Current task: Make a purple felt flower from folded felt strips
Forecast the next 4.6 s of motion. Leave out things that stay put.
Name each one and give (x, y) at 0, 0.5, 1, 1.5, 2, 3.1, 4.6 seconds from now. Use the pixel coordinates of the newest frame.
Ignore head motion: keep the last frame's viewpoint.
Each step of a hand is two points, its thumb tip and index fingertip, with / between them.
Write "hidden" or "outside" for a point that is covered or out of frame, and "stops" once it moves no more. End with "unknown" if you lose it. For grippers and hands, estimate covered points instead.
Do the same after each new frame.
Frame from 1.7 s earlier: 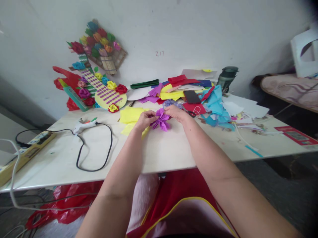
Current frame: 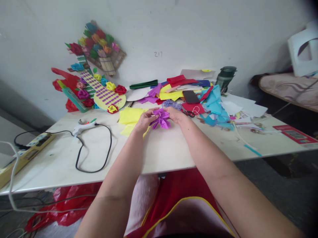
left hand: (160, 117)/(159, 114) (159, 115)/(155, 114) (158, 114)/(154, 115) (158, 115)/(151, 117) (158, 115)/(151, 118) (157, 117)/(154, 117) (157, 119)/(155, 117)
right hand: (157, 115)/(157, 116) (157, 113)/(160, 114) (163, 106)/(163, 106) (161, 112)/(159, 112) (157, 115)/(160, 116) stops

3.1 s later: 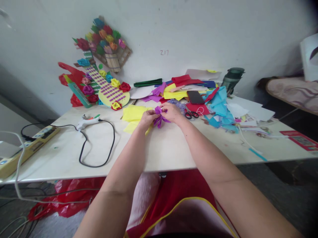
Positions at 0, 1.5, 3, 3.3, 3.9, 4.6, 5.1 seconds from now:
right hand: (163, 113)/(162, 115) (162, 114)/(162, 114) (163, 115)/(159, 114) (162, 116)/(161, 116) (162, 114)/(161, 115) (163, 109)/(163, 109) (162, 111)/(161, 109)

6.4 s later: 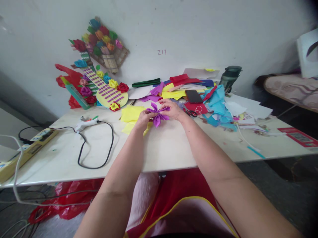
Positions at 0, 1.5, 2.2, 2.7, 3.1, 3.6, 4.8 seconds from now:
right hand: (160, 113)/(160, 112) (161, 112)/(163, 113) (165, 108)/(165, 106) (163, 114)/(163, 114) (163, 115)/(162, 116) stops

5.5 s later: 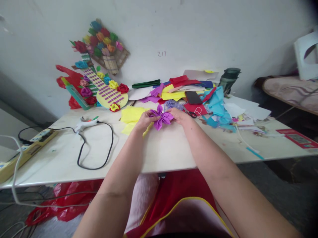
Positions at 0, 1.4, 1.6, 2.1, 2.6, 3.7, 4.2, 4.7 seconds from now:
left hand: (161, 118)/(158, 115) (161, 118)/(157, 116) (161, 119)/(158, 116) (162, 118)/(158, 117) (159, 116)/(156, 117) (161, 116)/(158, 118) (156, 112)/(151, 119) (155, 113)/(153, 117)
right hand: (164, 117)/(164, 116) (161, 109)/(163, 110) (162, 109)/(164, 111) (163, 111)/(164, 112) (162, 110)/(161, 112) (161, 113)/(159, 112) (159, 114)/(157, 114) (158, 115)/(156, 115)

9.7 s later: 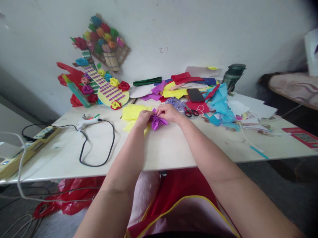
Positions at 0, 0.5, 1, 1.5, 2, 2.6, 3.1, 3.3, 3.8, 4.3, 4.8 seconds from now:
left hand: (155, 114)/(151, 116) (157, 109)/(156, 105) (161, 117)/(158, 112) (161, 117)/(158, 113) (161, 119)/(159, 115) (161, 120)/(160, 116) (161, 117)/(159, 114) (161, 117)/(159, 113) (161, 117)/(159, 114) (160, 117)/(158, 111) (157, 115)/(154, 117)
right hand: (158, 115)/(158, 118) (160, 112)/(160, 113) (162, 112)/(160, 113) (162, 113)/(157, 111) (163, 115)/(158, 116) (164, 116)/(161, 117) (162, 112)/(160, 113) (164, 113)/(161, 115) (164, 114)/(164, 115) (162, 114)/(159, 115) (160, 115)/(157, 116)

